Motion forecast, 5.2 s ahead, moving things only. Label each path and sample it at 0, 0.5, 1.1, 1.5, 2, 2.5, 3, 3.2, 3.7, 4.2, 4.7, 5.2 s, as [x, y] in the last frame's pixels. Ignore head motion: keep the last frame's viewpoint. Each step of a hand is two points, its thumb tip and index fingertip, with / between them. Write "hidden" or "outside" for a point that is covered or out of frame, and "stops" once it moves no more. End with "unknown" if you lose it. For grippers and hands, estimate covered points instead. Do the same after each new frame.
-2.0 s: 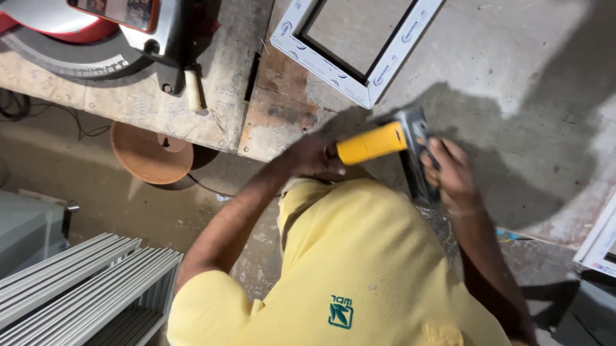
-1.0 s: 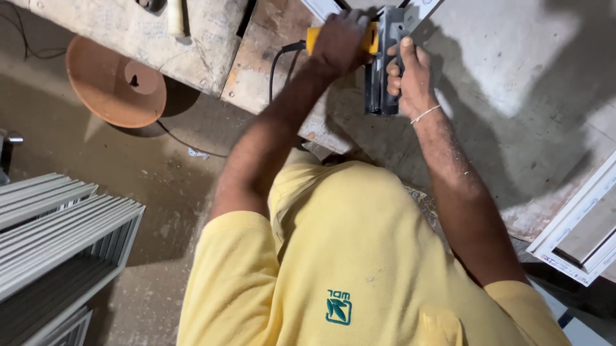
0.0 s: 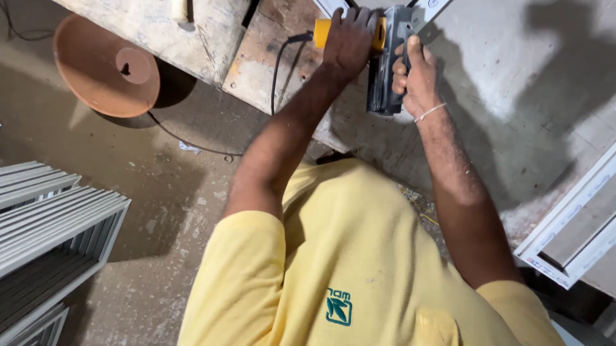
yellow and grey corded power tool: [377, 46] [383, 68] [384, 70] [385, 67] [382, 90] [402, 206] [430, 209] [430, 198] [408, 155] [413, 174] [420, 198] [452, 123]
white rectangular PVC window frame: [383, 8] [383, 8] [383, 8] [383, 8] outside outside outside outside outside outside [539, 63] [551, 75]
left hand: [367, 36]/[374, 9] [374, 82]/[371, 56] [379, 95]/[376, 59] [381, 87]/[375, 54] [368, 84]/[371, 49] [377, 82]/[389, 46] outside outside [332, 8]/outside [341, 60]/[341, 25] [441, 144]/[442, 130] [464, 80]/[438, 72]
right hand: [417, 36]/[401, 54] [419, 37]/[404, 55] [420, 37]/[405, 54] [421, 39]/[407, 56] [408, 99]/[394, 109] [422, 226]/[419, 226] [435, 225]/[425, 233] [440, 214]/[432, 222] [426, 174]/[413, 176] [427, 194]/[417, 202] [431, 226]/[418, 220] [472, 149]/[451, 142]

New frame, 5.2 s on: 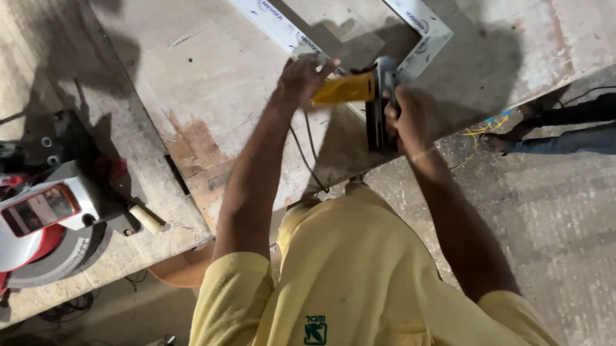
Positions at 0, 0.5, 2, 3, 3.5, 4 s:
yellow and grey corded power tool: [368, 92] [368, 90] [368, 101] [369, 111] [370, 99] [370, 105]
left hand: [336, 63]/[325, 67] [358, 80]/[333, 62] [359, 103]/[369, 82] [356, 140]/[367, 132] [357, 98]/[363, 77] [358, 106]/[349, 76]
right hand: [402, 89]/[386, 99] [398, 81]/[387, 96] [394, 80]/[387, 98] [396, 81]/[389, 98] [396, 83]/[388, 99] [398, 107]/[386, 122]

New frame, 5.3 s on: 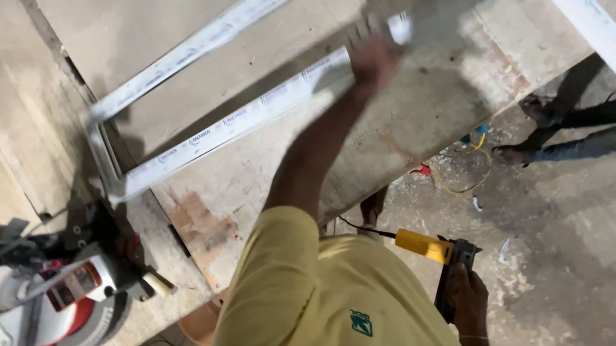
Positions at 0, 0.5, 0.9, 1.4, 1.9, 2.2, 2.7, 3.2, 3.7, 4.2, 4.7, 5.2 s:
yellow and grey corded power tool: [443, 256] [446, 235] [457, 207] [408, 216] [346, 220] [316, 212] [293, 182] [299, 185] [306, 196] [301, 191] [294, 183] [301, 198]
white rectangular PVC window frame: [250, 82] [182, 76] [198, 104] [277, 114] [285, 117] [290, 130] stops
left hand: [409, 48]/[380, 27] [216, 137]/[187, 125] [226, 161]/[212, 150] [326, 193]/[301, 174] [316, 171]/[297, 153] [272, 182]/[267, 170] [274, 186]/[269, 177] [306, 194]/[285, 174] [319, 214]/[304, 198] [305, 196]/[295, 183] [297, 185]/[286, 174] [311, 206]/[296, 190]
right hand: [460, 266]/[452, 274] [461, 239]/[460, 252] [485, 218]/[490, 226] [430, 225]/[437, 238] [365, 223]/[368, 230] [334, 203]/[333, 213] [301, 167]/[307, 178] [299, 168]/[306, 180] [301, 169]/[307, 181] stops

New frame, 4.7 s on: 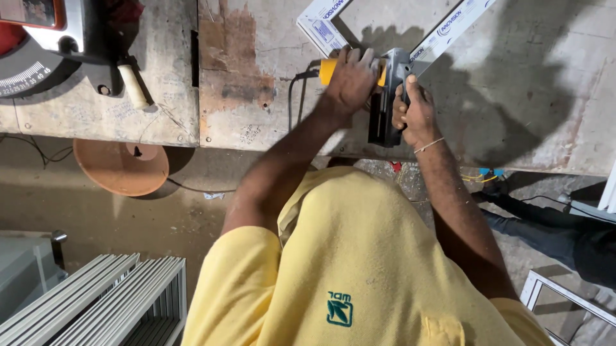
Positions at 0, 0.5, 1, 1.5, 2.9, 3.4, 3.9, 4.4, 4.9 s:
yellow and grey corded power tool: [379, 83] [377, 103] [381, 114] [378, 102] [412, 168] [435, 207] [443, 186] [430, 192] [423, 199]
white rectangular PVC window frame: [393, 24] [393, 24] [393, 24] [393, 24] [388, 34] [441, 38] [418, 22] [395, 44] [382, 45]
printed white protective film strip: hidden hidden hidden hidden hidden hidden [359, 85] [356, 107] [339, 140]
left hand: [374, 87]/[371, 66] [376, 118]/[374, 91] [372, 139]/[374, 112] [375, 119]/[374, 90] [374, 103]/[372, 71] [427, 116]/[428, 61] [293, 46]/[344, 40] [332, 101]/[331, 73] [320, 135]/[321, 105]
right hand: [413, 76]/[400, 93] [412, 78]/[399, 95] [414, 81]/[400, 97] [413, 79]/[400, 96] [433, 180]/[427, 191] [454, 220]/[442, 229] [460, 198]/[449, 209] [445, 203]/[437, 210] [436, 207]/[428, 216]

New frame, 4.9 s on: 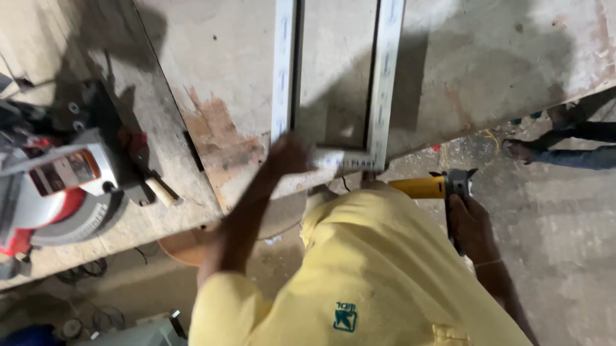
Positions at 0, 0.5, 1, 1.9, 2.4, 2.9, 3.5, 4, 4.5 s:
yellow and grey corded power tool: [439, 190] [447, 180] [424, 126] [409, 121] [409, 109] [408, 127] [410, 128] [408, 127] [412, 108]
white rectangular PVC window frame: [335, 72] [382, 8] [404, 52] stops
printed white protective film strip: [345, 161] [463, 69] stops
left hand: [319, 169]/[309, 144] [427, 109]/[419, 100] [382, 88]/[373, 69] [406, 139]/[406, 111] [402, 112]/[408, 89] [404, 151]/[407, 122] [407, 155]/[411, 124] [403, 151]/[407, 121] [394, 115]/[397, 85]
right hand: [455, 194]/[452, 205] [463, 188]/[458, 198] [457, 128]/[441, 142] [442, 99]/[430, 116] [441, 99]/[429, 117] [442, 99]/[430, 116] [444, 98]/[431, 116] [441, 98]/[429, 116] [438, 109]/[426, 126]

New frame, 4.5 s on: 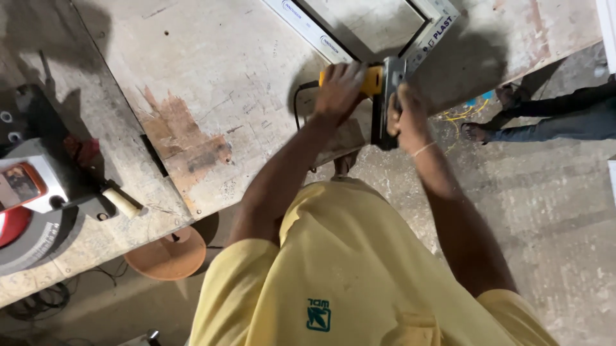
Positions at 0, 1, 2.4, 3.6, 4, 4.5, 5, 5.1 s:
yellow and grey corded power tool: [375, 88] [196, 128] [170, 123] stops
white rectangular PVC window frame: [366, 24] [366, 24] [366, 24] [317, 45] [289, 69] [283, 72] [274, 61] [273, 54]
printed white protective film strip: [430, 42] [430, 42] [430, 42] [372, 76] [323, 115] [344, 105] [516, 28] outside
left hand: [359, 97]/[358, 66] [206, 166]/[199, 184] [226, 184]/[215, 188] [327, 119]/[317, 116] [293, 142]/[281, 142] [290, 143]/[279, 142] [289, 142]/[275, 141] [295, 138]/[271, 131]
right hand: [401, 86]/[391, 105] [269, 121]/[268, 107] [359, 109]/[365, 107] [336, 118]/[341, 113] [310, 129]/[309, 129] [373, 104]/[374, 96] [452, 109]/[453, 111] [426, 129]/[426, 130]

